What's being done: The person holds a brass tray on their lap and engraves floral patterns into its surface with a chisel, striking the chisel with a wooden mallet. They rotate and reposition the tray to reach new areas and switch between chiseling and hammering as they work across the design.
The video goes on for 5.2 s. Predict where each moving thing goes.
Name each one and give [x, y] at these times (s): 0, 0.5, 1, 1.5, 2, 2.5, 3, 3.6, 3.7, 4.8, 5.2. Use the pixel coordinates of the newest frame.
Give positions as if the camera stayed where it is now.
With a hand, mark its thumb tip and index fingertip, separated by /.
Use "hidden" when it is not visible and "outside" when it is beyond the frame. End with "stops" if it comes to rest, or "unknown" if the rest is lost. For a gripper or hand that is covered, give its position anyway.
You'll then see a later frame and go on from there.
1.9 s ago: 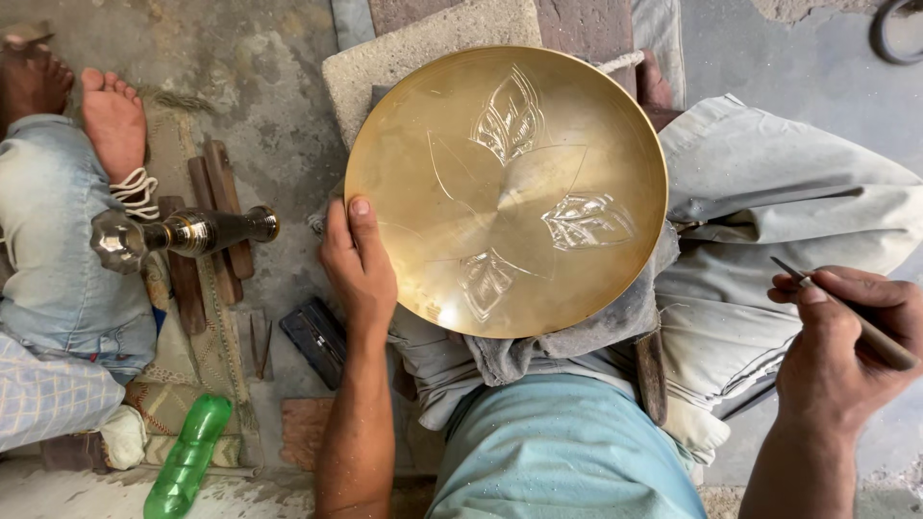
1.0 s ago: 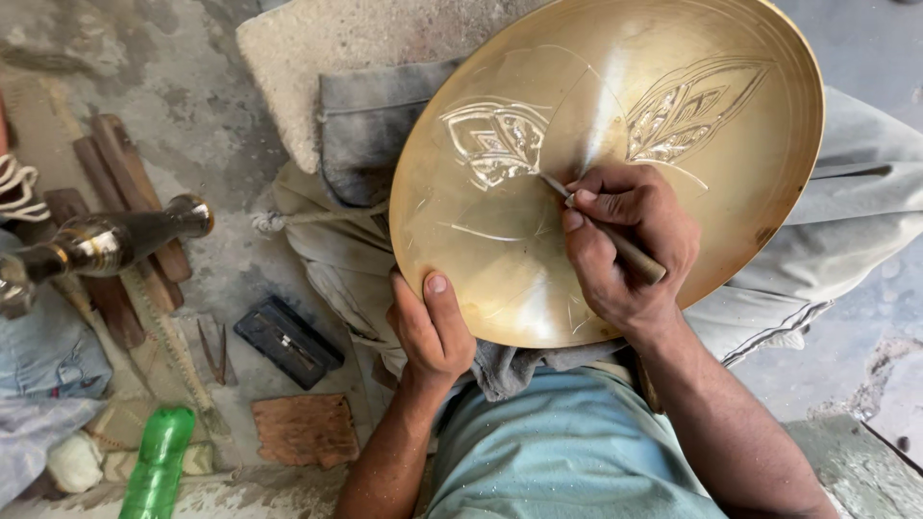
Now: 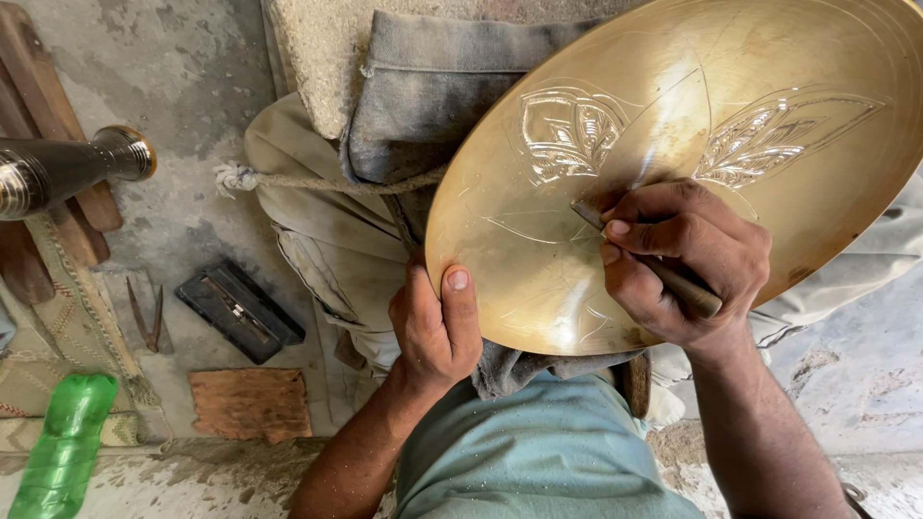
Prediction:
round engraved brass tray: [663, 161] [659, 162] [674, 178] [749, 271] [668, 227] [683, 207] [671, 185] [663, 195] [661, 195] [665, 175] [658, 174]
wooden-handled engraving chisel: [649, 261] [645, 269] [670, 281] outside [887, 402] [703, 286] [676, 262] [662, 287] [659, 288] [683, 259] [675, 260]
left hand: [459, 272]/[459, 257] [456, 271]/[457, 257] [461, 275]/[458, 261] [562, 197]/[533, 148] [500, 374]/[443, 308] [475, 302]/[462, 272] [465, 297]/[460, 271] [462, 294]/[456, 266] [462, 292]/[455, 266] stops
right hand: [616, 240]/[624, 233] [609, 258]/[614, 253] [638, 282]/[640, 269] [907, 394]/[907, 408] [858, 368]/[861, 373] [678, 265]/[684, 261] [653, 237]/[667, 236] [634, 260]/[642, 257] [629, 259]/[637, 256] [653, 230]/[660, 223] [646, 227]/[658, 227]

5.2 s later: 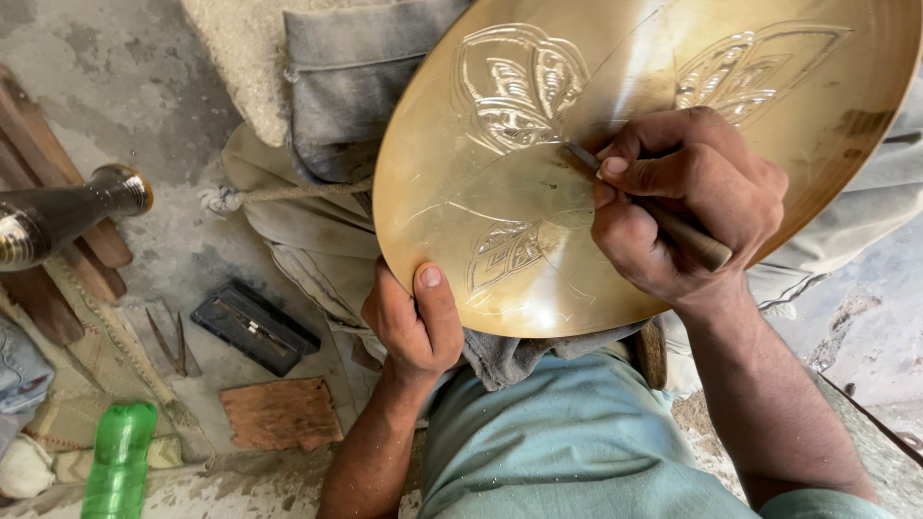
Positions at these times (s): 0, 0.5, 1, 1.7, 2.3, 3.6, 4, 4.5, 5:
round engraved brass tray: [627, 115] [635, 130] [634, 147] [631, 151] [636, 139] [620, 127] [621, 128] [633, 138] [643, 137]
wooden-handled engraving chisel: [649, 206] [650, 221] [636, 247] [614, 268] [650, 227] [599, 230] [607, 243] [851, 175] outside
left hand: [428, 267]/[428, 248] [431, 267]/[431, 255] [429, 267]/[431, 252] [429, 266]/[429, 255] [430, 266]/[429, 256] [418, 261]/[422, 258] [418, 262]/[420, 258] [423, 258]/[422, 253] [455, 257]/[449, 238]
right hand: [614, 174]/[625, 172] [623, 187]/[633, 189] [615, 218]/[622, 218] [592, 240]/[600, 238] [623, 207]/[636, 205] [561, 206]/[571, 203] [561, 229]/[566, 223] unknown

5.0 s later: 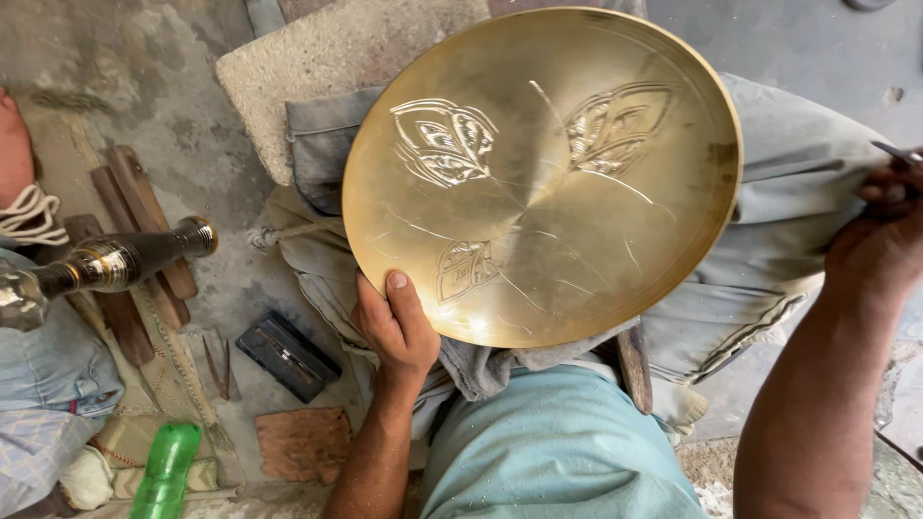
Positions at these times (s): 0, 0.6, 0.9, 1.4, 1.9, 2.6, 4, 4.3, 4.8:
round engraved brass tray: [542, 177] [553, 209] [543, 213] [524, 207] [505, 187] [491, 187] [467, 187] stops
wooden-handled engraving chisel: [900, 156] outside outside outside outside [546, 328] [496, 323] [503, 325] [511, 328]
left hand: [398, 270]/[401, 259] [390, 304]/[381, 269] [401, 311]/[395, 304] [348, 294]/[327, 285] [416, 328]/[387, 298] [364, 300]/[372, 276] [368, 288]/[371, 276] stops
right hand: outside outside outside outside outside [529, 339]/[537, 314] [475, 315]/[475, 308] [480, 315]/[481, 309] [492, 322]/[488, 315]

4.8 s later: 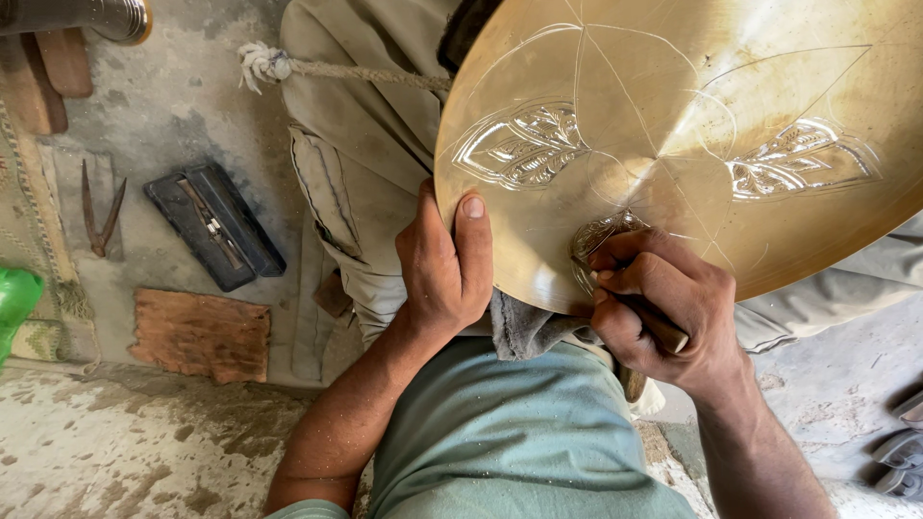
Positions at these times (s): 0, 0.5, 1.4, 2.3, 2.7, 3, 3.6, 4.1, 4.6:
round engraved brass tray: [678, 127] [671, 132] [680, 135] [683, 132] [684, 137] [681, 136] [682, 138] [685, 138] [752, 159]
wooden-handled engraving chisel: [639, 308] [645, 316] [649, 311] [598, 285] [610, 295] [611, 295] [629, 302] [649, 306] [851, 375]
left hand: [476, 202]/[474, 189] [475, 202]/[473, 189] [479, 201]/[475, 190] [482, 199]/[478, 188] [485, 201]/[479, 192] [486, 200]/[482, 185] [487, 200]/[483, 186] [488, 201]/[481, 181] [551, 42]/[522, 42]
right hand: [610, 293]/[613, 285] [611, 311]/[616, 302] [616, 321]/[627, 310] [571, 285]/[578, 271] [585, 297]/[589, 292] [585, 302]/[590, 295] [608, 317]/[607, 301] [641, 319]/[647, 307] [825, 353]/[832, 364]

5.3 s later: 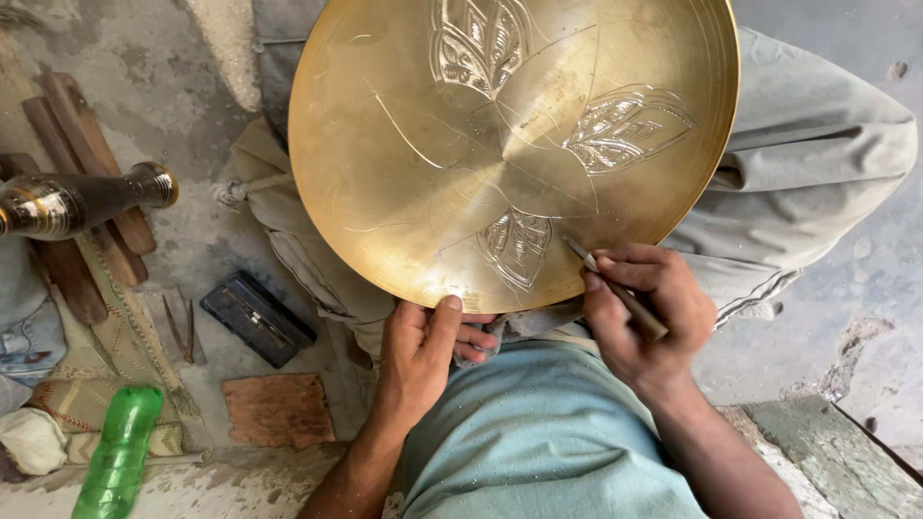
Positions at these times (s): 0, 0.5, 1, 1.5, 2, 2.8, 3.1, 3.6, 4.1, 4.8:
round engraved brass tray: [512, 130] [510, 141] [506, 144] [506, 152] [501, 153] [467, 153] [468, 155] [469, 158] [480, 157] [480, 143]
wooden-handled engraving chisel: [616, 287] [610, 271] [600, 284] [597, 307] [583, 321] [630, 290] [624, 302] [608, 313] [582, 332] [619, 285]
left hand: [449, 294]/[461, 289] [400, 261]/[419, 281] [391, 264]/[408, 273] [387, 271]/[395, 274] [383, 271]/[392, 279] [383, 278]/[387, 274] [381, 279]/[383, 273] [378, 279]/[379, 272] [379, 276]/[384, 276] [317, 224]/[314, 210]
right hand: [601, 271]/[617, 270] [594, 255]/[612, 258] [583, 272]/[596, 270] [579, 299]/[584, 292] [565, 315]/[573, 310] [618, 277]/[629, 272] [611, 288]/[618, 283] [592, 300]/[601, 297] [569, 320]/[576, 314] [606, 273]/[611, 266]

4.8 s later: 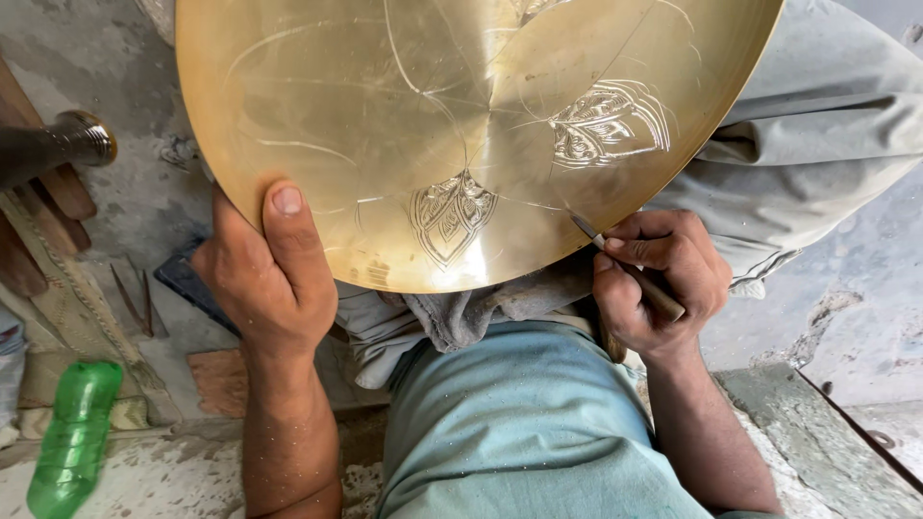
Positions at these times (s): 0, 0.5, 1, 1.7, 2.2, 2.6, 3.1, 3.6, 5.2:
round engraved brass tray: [476, 95] [490, 93] [514, 88] [547, 71] [570, 62] [517, 68] [399, 82] [399, 82] [454, 95]
wooden-handled engraving chisel: [627, 265] [623, 278] [597, 256] [761, 244] [877, 148] outside outside [903, 105] [800, 14]
knotted off-white rope: [179, 150] [179, 150] [179, 150] [179, 150] [264, 164] [527, 466] [374, 250] [438, 182] [453, 52]
left hand: [281, 190]/[278, 171] [275, 180]/[273, 153] [291, 148]/[282, 146] [249, 156]/[268, 129] [257, 205]/[240, 182] [533, 479]/[517, 453] [35, 244]/outside [158, 244]/[82, 220] outside
right hand: [612, 251]/[620, 244] [607, 265]/[611, 260] [577, 256]/[577, 238] [736, 229]/[731, 210] [812, 95]/[813, 116] unknown

